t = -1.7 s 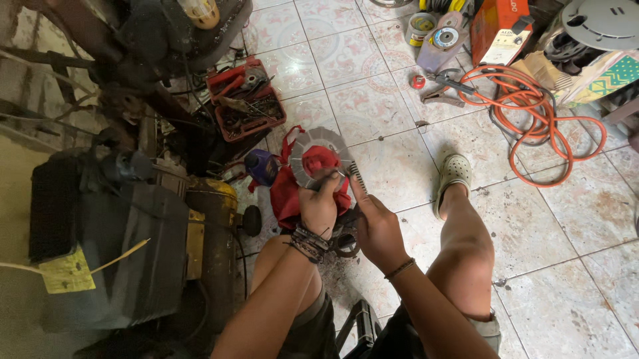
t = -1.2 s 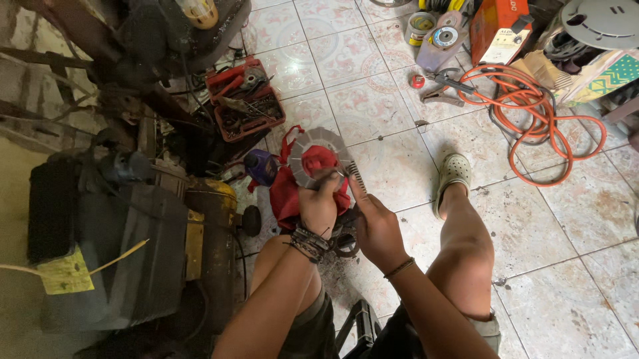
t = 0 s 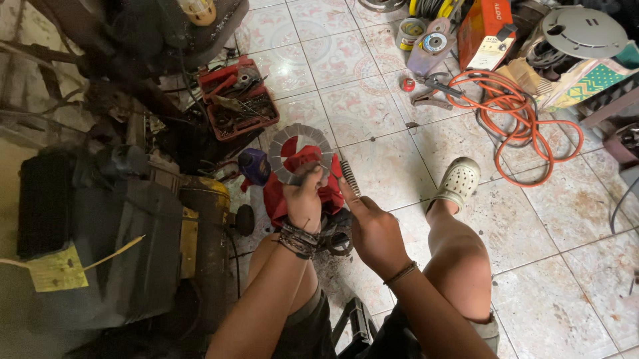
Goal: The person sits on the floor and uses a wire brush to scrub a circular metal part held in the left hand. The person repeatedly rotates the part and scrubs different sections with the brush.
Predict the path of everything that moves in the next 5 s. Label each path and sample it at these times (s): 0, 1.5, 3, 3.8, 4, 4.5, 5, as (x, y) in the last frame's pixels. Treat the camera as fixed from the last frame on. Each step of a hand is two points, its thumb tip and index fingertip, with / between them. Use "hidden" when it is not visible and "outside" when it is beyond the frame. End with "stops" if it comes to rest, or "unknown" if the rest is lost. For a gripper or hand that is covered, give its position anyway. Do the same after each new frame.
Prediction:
grey segmented clutch plate ring: (301, 155) (302, 152) (303, 156) (300, 155) (318, 159) (310, 158) (294, 154)
left hand: (318, 168)/(319, 173) (323, 166)/(323, 166) (325, 169)/(325, 169) (320, 170)/(320, 171) (340, 175)/(337, 175) (331, 174)/(329, 174) (315, 166)/(315, 166)

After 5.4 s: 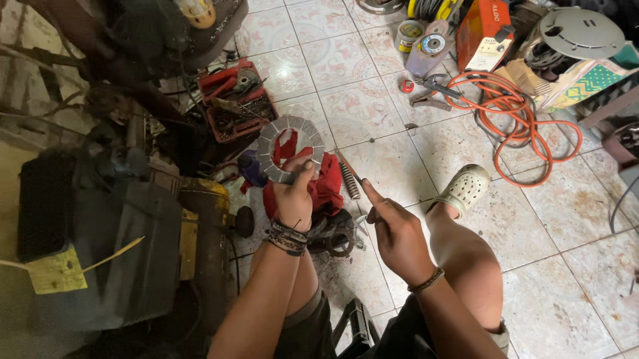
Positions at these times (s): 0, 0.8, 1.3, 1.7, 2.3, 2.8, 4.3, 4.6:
grey segmented clutch plate ring: (291, 149) (287, 150) (299, 152) (308, 156) (302, 156) (318, 161) (293, 149) (313, 155)
grey and orange hacksaw blade: (362, 182) (348, 190) (349, 185) (345, 176) (346, 183) (347, 175) (359, 188) (377, 191)
left hand: (309, 165)/(308, 161) (308, 164)/(307, 161) (320, 168)/(317, 165) (327, 171)/(327, 172) (323, 168)/(323, 168) (338, 177)/(339, 179) (315, 163)/(312, 159) (330, 170)/(327, 164)
right hand: (382, 218)/(364, 183) (368, 222)/(347, 190) (368, 218)/(347, 186) (363, 209)/(343, 177) (365, 216)/(345, 183) (363, 206)/(348, 174) (374, 221)/(358, 188) (385, 217)/(377, 191)

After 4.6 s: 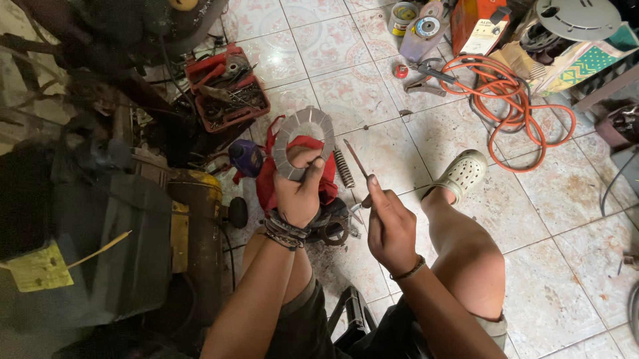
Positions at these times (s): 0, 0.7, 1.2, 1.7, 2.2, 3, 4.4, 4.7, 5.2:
grey segmented clutch plate ring: (304, 144) (298, 141) (305, 146) (293, 142) (298, 145) (305, 141) (285, 142) (290, 143) (299, 146)
grey and orange hacksaw blade: (369, 179) (347, 175) (343, 171) (341, 176) (347, 174) (366, 175) (343, 175) (340, 174) (337, 172)
left hand: (321, 158)/(318, 153) (319, 157)/(319, 156) (325, 160)/(325, 158) (316, 158)/(317, 160) (321, 158)/(323, 160) (322, 153)/(319, 147) (308, 155)/(305, 152) (314, 158)/(311, 156) (320, 162)/(320, 162)
right hand: (379, 206)/(370, 179) (363, 208)/(347, 174) (359, 201)/(343, 168) (359, 207)/(342, 176) (361, 203)/(347, 171) (380, 204)/(367, 174) (363, 205)/(342, 175) (363, 204)/(341, 173) (358, 202)/(336, 169)

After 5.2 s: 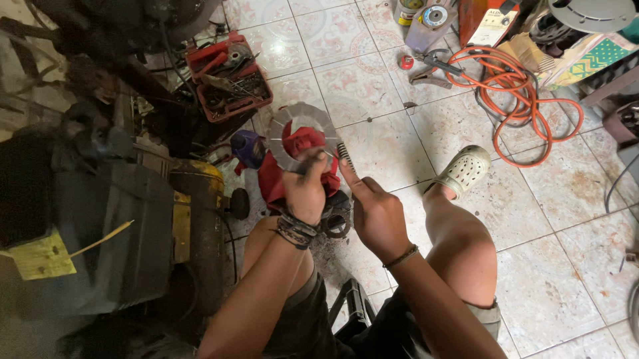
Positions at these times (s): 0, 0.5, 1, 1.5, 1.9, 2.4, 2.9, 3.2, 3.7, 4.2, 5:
grey segmented clutch plate ring: (303, 138) (280, 124) (297, 130) (287, 128) (302, 133) (281, 132) (272, 127) (299, 130) (286, 131) (288, 133) (252, 128)
grey and orange hacksaw blade: (341, 165) (355, 169) (354, 162) (347, 167) (346, 164) (343, 172) (350, 170) (368, 171) (341, 168) (342, 167) (336, 184)
left hand: (324, 154)/(323, 153) (300, 140)/(301, 134) (319, 148)/(315, 141) (309, 147)/(308, 144) (322, 148)/(320, 146) (302, 146)/(302, 144) (297, 140)/(298, 138) (318, 146)/(316, 138) (307, 146)/(307, 144) (312, 147)/(310, 145) (277, 140)/(281, 141)
right hand: (362, 195)/(341, 161) (370, 198)/(353, 167) (369, 193)/(354, 162) (366, 197)/(346, 167) (364, 195)/(345, 163) (362, 202)/(342, 172) (367, 199)/(349, 171) (382, 197)/(373, 174) (361, 200)/(342, 168) (363, 195)/(342, 165) (360, 206)/(335, 186)

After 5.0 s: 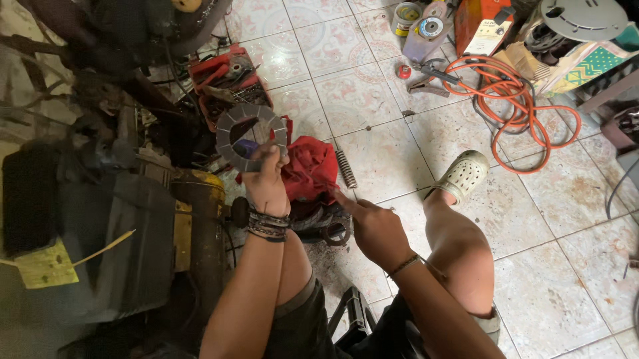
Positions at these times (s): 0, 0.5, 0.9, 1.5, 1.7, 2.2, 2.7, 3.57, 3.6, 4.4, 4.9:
grey segmented clutch plate ring: (252, 138) (278, 138) (277, 137) (284, 138) (273, 138) (276, 139) (266, 136) (311, 144) (311, 143) (367, 153) (339, 134)
grey and orange hacksaw blade: (333, 191) (341, 176) (341, 178) (341, 177) (339, 178) (332, 174) (345, 176) (365, 175) (368, 175) (391, 185) (368, 192)
left hand: (275, 149)/(279, 150) (299, 154)/(299, 148) (300, 154)/(300, 150) (303, 153)/(302, 149) (297, 153)/(297, 149) (295, 156)/(296, 155) (288, 151)/(291, 151) (324, 162)/(323, 155) (323, 161)/(323, 155) (361, 182)/(358, 193) (334, 164)/(336, 176)
right hand: (358, 213)/(333, 194) (362, 206)/(341, 177) (362, 207)/(340, 178) (363, 205)/(339, 176) (362, 206)/(338, 178) (354, 200)/(332, 172) (365, 204)/(345, 176) (377, 199)/(365, 175) (378, 199)/(368, 174) (391, 168)/(377, 170) (375, 174)/(346, 194)

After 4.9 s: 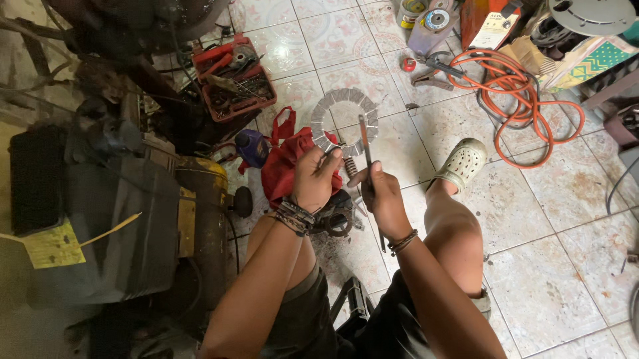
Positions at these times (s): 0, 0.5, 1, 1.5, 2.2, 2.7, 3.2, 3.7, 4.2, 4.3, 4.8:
grey segmented clutch plate ring: (344, 122) (338, 120) (333, 117) (292, 107) (357, 131) (347, 145) (351, 136) (352, 142) stops
grey and orange hacksaw blade: (372, 179) (357, 177) (354, 175) (351, 177) (389, 171) (383, 175) (384, 179) (392, 178) (398, 173) (397, 172) (388, 181)
left hand: (339, 152)/(340, 164) (331, 150)/(332, 163) (325, 149)/(327, 163) (294, 142)/(300, 154) (349, 165)/(346, 174) (349, 165)/(346, 166) (362, 173)/(361, 177) (361, 175)/(358, 177) (358, 177)/(354, 184) (354, 172)/(346, 179) (348, 168)/(343, 173)
right hand: (380, 162)/(351, 182) (361, 167)/(344, 195) (360, 170)/(352, 202) (353, 176)/(352, 205) (375, 159)/(370, 167) (367, 166)/(366, 176) (373, 163)/(370, 174) (384, 167)/(375, 169) (385, 163)/(381, 170) (383, 162)/(379, 168) (372, 170)/(368, 172)

